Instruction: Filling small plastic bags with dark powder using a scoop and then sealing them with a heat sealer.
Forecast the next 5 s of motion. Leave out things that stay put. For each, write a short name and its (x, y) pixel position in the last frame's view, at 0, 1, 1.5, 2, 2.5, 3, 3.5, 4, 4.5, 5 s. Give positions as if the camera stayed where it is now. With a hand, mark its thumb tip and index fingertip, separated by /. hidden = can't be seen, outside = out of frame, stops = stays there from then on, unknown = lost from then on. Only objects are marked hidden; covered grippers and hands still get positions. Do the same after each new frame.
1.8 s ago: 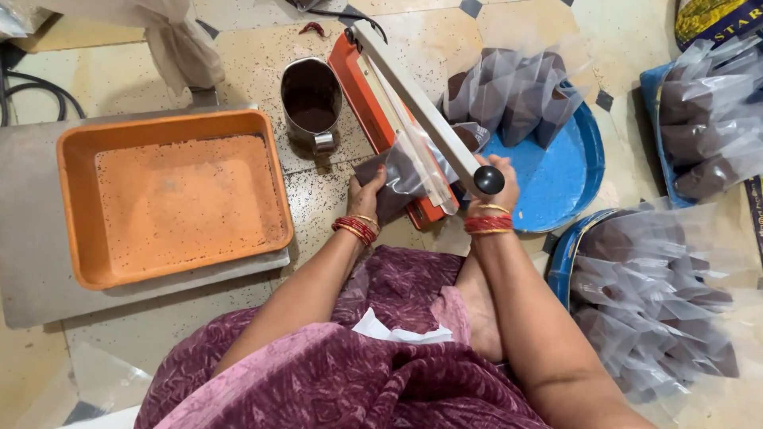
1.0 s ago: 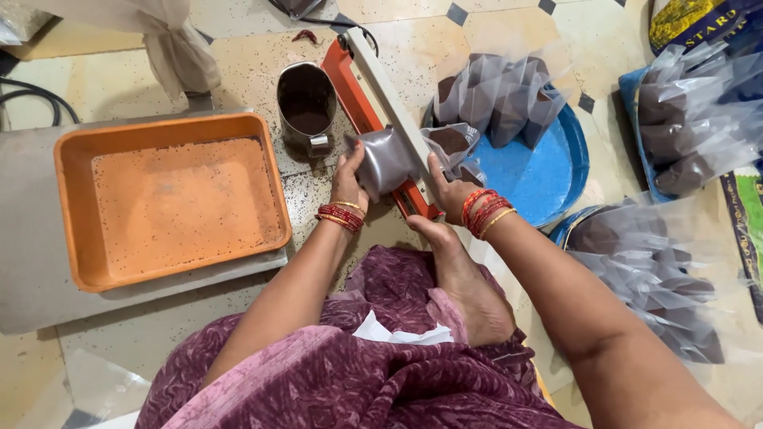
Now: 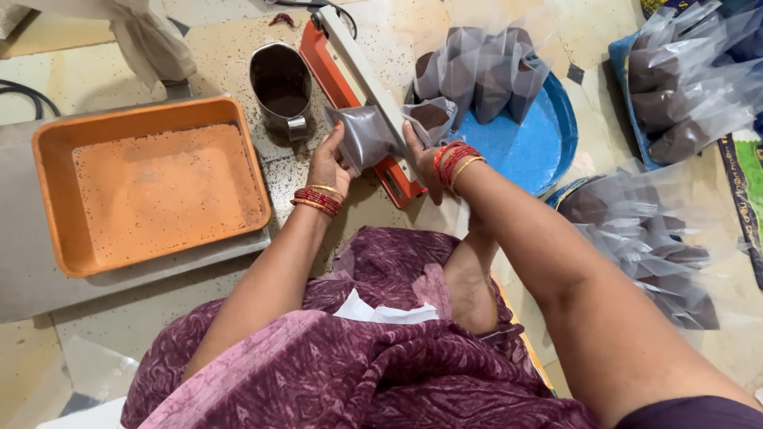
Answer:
orange heat sealer with white lever: (371, 91) (392, 106) stops
small plastic bag of dark powder: (456, 154) (456, 154) (456, 154) (456, 154) (456, 154) (456, 154) (460, 161) (557, 184) (239, 216) (234, 218)
left hand: (340, 124)/(347, 123) (357, 143)/(351, 135) (365, 169)/(361, 155) (443, 305)/(419, 254) (406, 298)/(393, 260) (401, 344)/(379, 307) (390, 300)/(383, 284) (329, 242)/(328, 215) (161, 200)/(183, 181) (158, 199)/(188, 177)
right hand: (434, 203)/(413, 138) (352, 209)/(349, 202) (399, 148)/(389, 151) outside (424, 263)/(436, 248) (459, 263)/(456, 262) (450, 173)/(447, 170) (578, 154)/(568, 144) (286, 202)/(275, 203) (307, 259)/(303, 247)

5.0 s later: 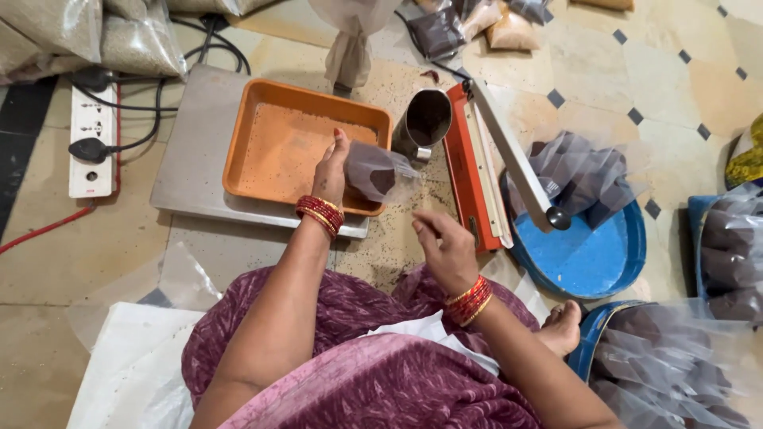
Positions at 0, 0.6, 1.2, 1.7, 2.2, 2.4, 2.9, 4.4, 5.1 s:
small plastic bag of dark powder: (372, 170) (372, 170) (374, 174) (370, 173) (371, 171) (371, 171) (374, 174) (449, 189) (452, 201)
left hand: (336, 130)/(342, 132) (350, 132)/(351, 137) (341, 133)/(347, 144) (337, 129)/(346, 142) (335, 129)/(345, 143) (328, 128)/(343, 140) (333, 133)/(345, 137) (466, 141)/(442, 157) (468, 190)/(444, 194)
right hand: (417, 222)/(416, 212) (368, 154)/(365, 155) (397, 164)/(384, 165) (396, 164)/(389, 166) (432, 162)/(444, 177) (459, 152)/(467, 160) (447, 108)/(446, 116) (417, 229)/(443, 243) (465, 221)/(461, 207)

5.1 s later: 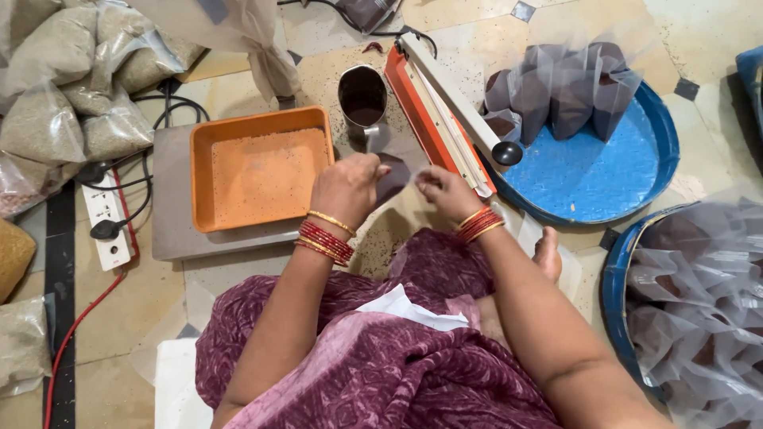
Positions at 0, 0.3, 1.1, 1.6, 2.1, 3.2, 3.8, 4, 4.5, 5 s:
orange heat sealer with white lever: (452, 95) (452, 95) (452, 95) (452, 95) (452, 95) (431, 109) (435, 110) (436, 108) (445, 110) (456, 98)
small plastic bag of dark powder: (391, 178) (407, 203) (406, 205) (410, 216) (429, 185) (426, 170) (435, 154) (435, 161) (432, 170) (437, 168)
left hand: (385, 165)/(368, 176) (405, 188)/(394, 187) (388, 190)/(386, 187) (396, 190)/(395, 204) (417, 189)/(414, 207) (419, 173)/(412, 165) (421, 154)/(425, 150) (420, 157)/(426, 154) (430, 173)/(425, 165) (433, 176)/(431, 163)
right hand: (420, 191)/(415, 177) (424, 193)/(407, 174) (439, 184)/(438, 187) (423, 226)/(423, 217) (450, 170)/(455, 178) (462, 160)/(489, 132) (474, 153)/(509, 120) (475, 153)/(510, 119) (487, 147)/(520, 117) (460, 194)/(466, 173)

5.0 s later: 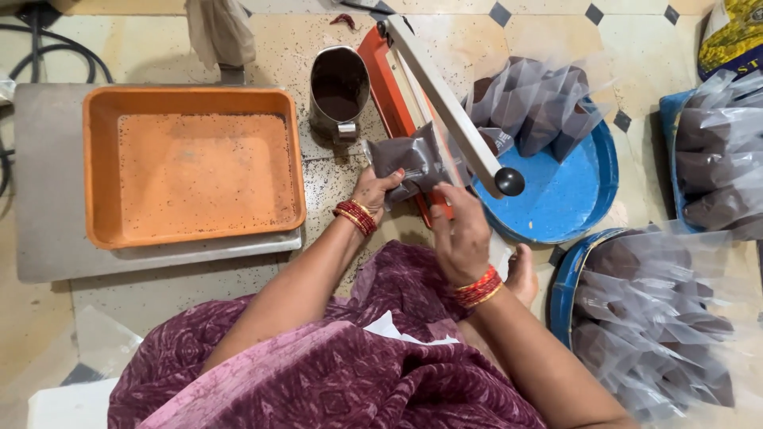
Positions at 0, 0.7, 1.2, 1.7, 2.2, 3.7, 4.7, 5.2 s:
small plastic bag of dark powder: (408, 162) (420, 173) hidden hidden hidden hidden hidden hidden
small plastic bag of dark powder: (575, 130) (575, 130) (574, 120) (573, 112) (590, 174) (241, 154) (208, 141) (229, 137)
left hand: (404, 171)/(402, 156) (367, 225)/(368, 220) (360, 206)/(363, 196) (352, 207)/(354, 202) (369, 205)/(370, 191) (227, 124)/(294, 134) (183, 115)/(223, 119) (182, 109)/(222, 114)
right hand: (446, 202)/(455, 181) (443, 126)/(437, 129) (552, 58)/(555, 47) (575, 115)/(585, 108) (655, 132)/(658, 158) (281, 103)/(293, 131) (263, 115)/(255, 111) (257, 142)/(247, 135)

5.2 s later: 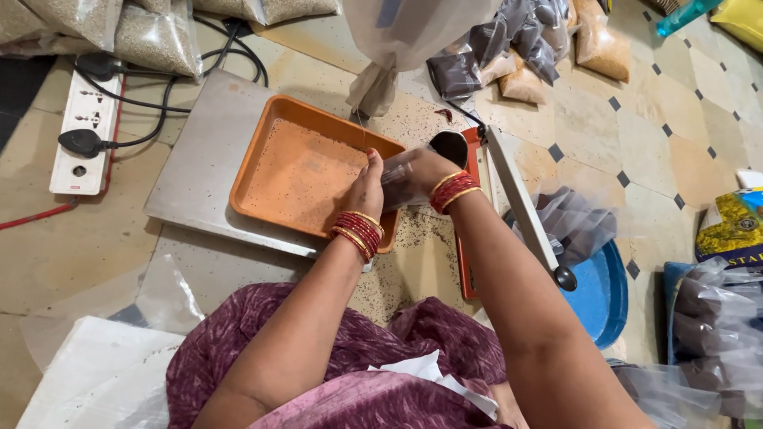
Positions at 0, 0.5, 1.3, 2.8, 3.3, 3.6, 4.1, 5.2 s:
orange heat sealer with white lever: (522, 203) (522, 203) (522, 203) (522, 203) (522, 203) (522, 203) (522, 203) (507, 198)
small plastic bag of dark powder: (399, 182) (400, 181) (395, 172) (484, 278) (447, 283) (464, 271) (469, 257) (481, 241)
left hand: (368, 149)/(371, 160) (361, 153)/(373, 165) (400, 204)/(371, 177) (470, 240)/(475, 244) (432, 252)/(432, 251) (451, 248)/(444, 238) (474, 248)/(453, 246) (480, 234)/(466, 226)
right hand: (392, 191)/(384, 182) (438, 150)/(436, 154) (457, 144)/(453, 146) (522, 273)/(511, 266) (463, 297)/(466, 302) (481, 272)/(479, 275) (507, 263)/(507, 269) (515, 252)/(543, 232)

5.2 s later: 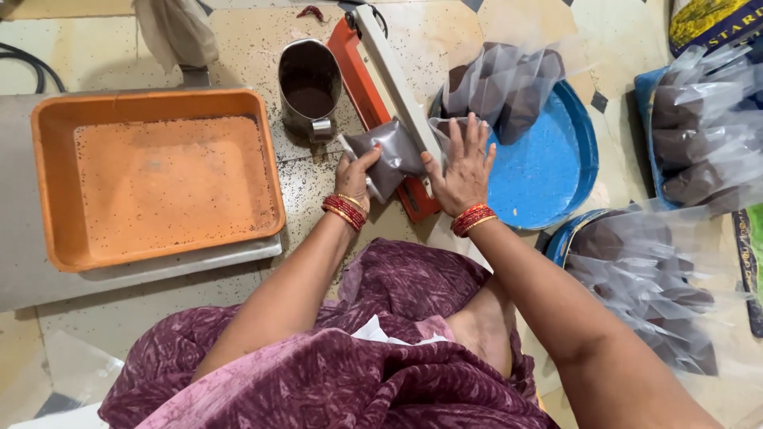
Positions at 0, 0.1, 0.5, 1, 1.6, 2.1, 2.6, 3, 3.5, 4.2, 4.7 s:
orange heat sealer with white lever: (397, 93) (400, 96) (401, 97) (400, 94) (422, 82) stops
small plastic bag of dark powder: (387, 156) (391, 154) (394, 155) (387, 153) (388, 155) (397, 237) hidden hidden hidden hidden hidden
small plastic bag of dark powder: (547, 66) (547, 66) (547, 66) (547, 66) (547, 66) (547, 66) (547, 66) (547, 66) (551, 56) (574, 60) (559, 103)
left hand: (380, 150)/(368, 144) (381, 147)/(374, 139) (383, 147)/(381, 141) (392, 162)/(383, 148) (385, 166)/(378, 150) (366, 234)/(361, 228) (352, 198)/(356, 193) (356, 205)/(361, 198) (346, 207)/(349, 200) (338, 214)/(341, 207) (284, 165)/(290, 152)
right hand: (425, 157)/(452, 119) (430, 154)/(462, 118) (435, 153)/(473, 118) (437, 147)/(473, 115) (459, 183)/(469, 166) (405, 219)/(405, 230) unknown

